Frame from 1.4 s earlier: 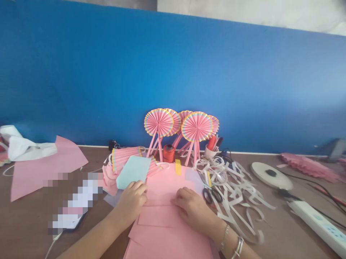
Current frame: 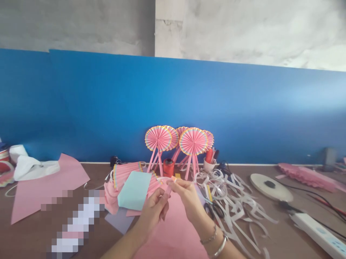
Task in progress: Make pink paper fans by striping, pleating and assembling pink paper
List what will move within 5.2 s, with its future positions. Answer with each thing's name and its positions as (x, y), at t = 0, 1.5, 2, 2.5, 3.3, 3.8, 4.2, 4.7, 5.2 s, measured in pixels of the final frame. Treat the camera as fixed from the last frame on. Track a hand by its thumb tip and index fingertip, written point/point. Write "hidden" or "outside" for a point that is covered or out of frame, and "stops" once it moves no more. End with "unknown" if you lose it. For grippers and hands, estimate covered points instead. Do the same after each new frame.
pleated pink paper: (165, 189) (141, 184) stops
roll of double-sided tape: (215, 189) (215, 189) (215, 189) (210, 189) (182, 183) (175, 189) (173, 180) (170, 180) (168, 182)
left hand: (169, 190)/(166, 200) (138, 190)/(146, 178) (171, 248)/(177, 220) (174, 253)/(182, 228) (162, 193)/(162, 188) (151, 183)/(153, 187) (138, 184)/(140, 170) (162, 192)/(168, 183) (155, 183)/(154, 187)
right hand: (169, 182)/(173, 196) (195, 207)/(185, 202) (215, 185)/(215, 186) (215, 188)/(212, 190) (190, 179)/(194, 183) (182, 183)/(186, 188) (175, 185)/(174, 185) (166, 189)/(167, 192) (168, 191)/(174, 202)

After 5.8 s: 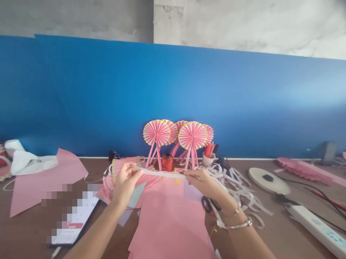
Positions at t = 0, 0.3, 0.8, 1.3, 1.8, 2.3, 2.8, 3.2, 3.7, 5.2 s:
roll of double-sided tape: (183, 171) (184, 171) (187, 174) (192, 186) (194, 190) (194, 192) (193, 190) (193, 185) (213, 177) (210, 183)
strip of white tape: (161, 174) (162, 174) (165, 178) (167, 194) (169, 201) (169, 203) (169, 200) (164, 193) (158, 194) (167, 206)
left hand: (142, 169)/(136, 166) (143, 170)/(136, 167) (146, 175)/(141, 170) (143, 190)/(142, 189) (143, 198)/(143, 196) (142, 200)/(142, 198) (142, 197)/(142, 196) (139, 196)/(139, 194) (138, 188)/(148, 185) (141, 204)/(144, 200)
right hand: (187, 176)/(187, 186) (191, 177)/(183, 181) (192, 179)/(189, 186) (194, 192)/(193, 200) (203, 204)/(194, 207) (203, 204)/(194, 207) (200, 200)/(194, 205) (200, 192)/(191, 189) (211, 182)/(208, 179) (195, 206)/(191, 207)

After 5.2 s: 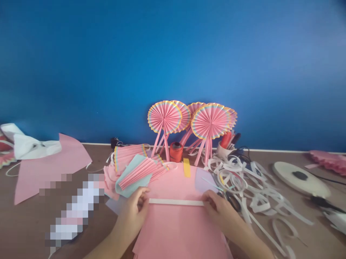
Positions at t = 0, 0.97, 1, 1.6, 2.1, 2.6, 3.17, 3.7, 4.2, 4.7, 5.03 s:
flat pink paper sheet: (178, 230) (178, 230) (178, 230) (178, 230) (178, 230) (178, 230) (178, 230) (178, 230) (176, 238) (182, 235) (184, 233)
left hand: (147, 199)/(149, 193) (146, 200)/(149, 194) (146, 200)/(149, 193) (146, 199)/(150, 193) (146, 200)/(150, 195) (146, 200)/(150, 194) (148, 201)/(151, 200) (154, 203)/(155, 196) (153, 204)/(154, 194) (155, 203)/(150, 210) (154, 200)/(152, 209)
right hand: (208, 203)/(203, 204) (209, 207)/(203, 194) (209, 207)/(203, 194) (208, 207)/(203, 195) (210, 209)/(202, 195) (210, 208)/(202, 195) (212, 207)/(207, 194) (206, 204)/(204, 200) (206, 208)/(207, 212) (209, 202)/(210, 206) (211, 195)/(206, 193)

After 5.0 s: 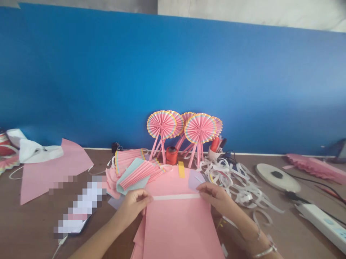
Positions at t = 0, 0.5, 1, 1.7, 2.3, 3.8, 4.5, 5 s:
strip of white tape: (176, 196) (162, 203) (175, 190) (161, 194) (196, 200) (200, 202) (200, 201) (198, 204)
left hand: (152, 196)/(150, 204) (156, 200)/(153, 208) (153, 190)/(148, 199) (159, 197)/(155, 204) (158, 200)/(159, 203) (158, 203)/(156, 205) (157, 198)/(156, 205) (159, 200)/(157, 208)
right hand: (202, 192)/(198, 191) (167, 203)/(165, 206) (213, 179)/(220, 185) (170, 194)/(167, 197) (163, 196)/(160, 203) (164, 197)/(157, 197) (166, 195)/(160, 195) (164, 198)/(160, 204)

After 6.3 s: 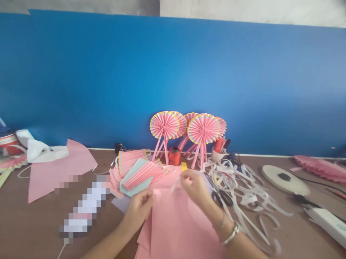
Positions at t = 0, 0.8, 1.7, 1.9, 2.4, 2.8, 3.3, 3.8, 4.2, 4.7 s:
flat pink paper sheet: (180, 224) (169, 197) (175, 201) (170, 206) (180, 218) (178, 223) stops
small yellow paper strip: (184, 167) (184, 167) (184, 167) (184, 167) (184, 167) (186, 167) (179, 173) (173, 175) (178, 176) (179, 172)
black-handled scissors: (221, 196) (221, 196) (221, 196) (221, 196) (221, 196) (221, 196) (221, 196) (216, 188) (218, 188) (210, 183)
left hand: (158, 197)/(156, 205) (150, 187)/(146, 192) (155, 205)/(160, 201) (149, 218)/(162, 216) (148, 205)/(151, 198) (147, 204)/(154, 192) (160, 194)/(162, 198) (169, 183)/(169, 184) (170, 180)/(172, 179) (181, 177)/(175, 179)

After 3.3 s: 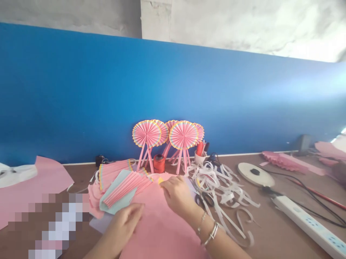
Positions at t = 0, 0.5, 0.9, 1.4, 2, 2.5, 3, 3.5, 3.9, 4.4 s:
small yellow paper strip: (161, 181) (156, 183) (162, 184) (163, 180) (155, 178) (148, 174) (153, 176) (140, 170) stops
black-handled scissors: (201, 199) (197, 191) (199, 191) (189, 187) (161, 183) (165, 184) (167, 180) (157, 191) stops
left hand: (142, 205)/(145, 209) (153, 192)/(153, 194) (154, 189)/(156, 187) (165, 185)/(159, 187) (151, 179)/(158, 178) (149, 172)/(150, 172) (155, 178)/(155, 182) (144, 170)/(144, 169) stops
right hand: (167, 189)/(162, 191) (201, 197)/(197, 197) (208, 198)/(202, 191) (187, 191)/(186, 179) (159, 187)/(159, 180) (163, 189)/(163, 183) (160, 184)/(164, 175) (155, 199)/(156, 194) stops

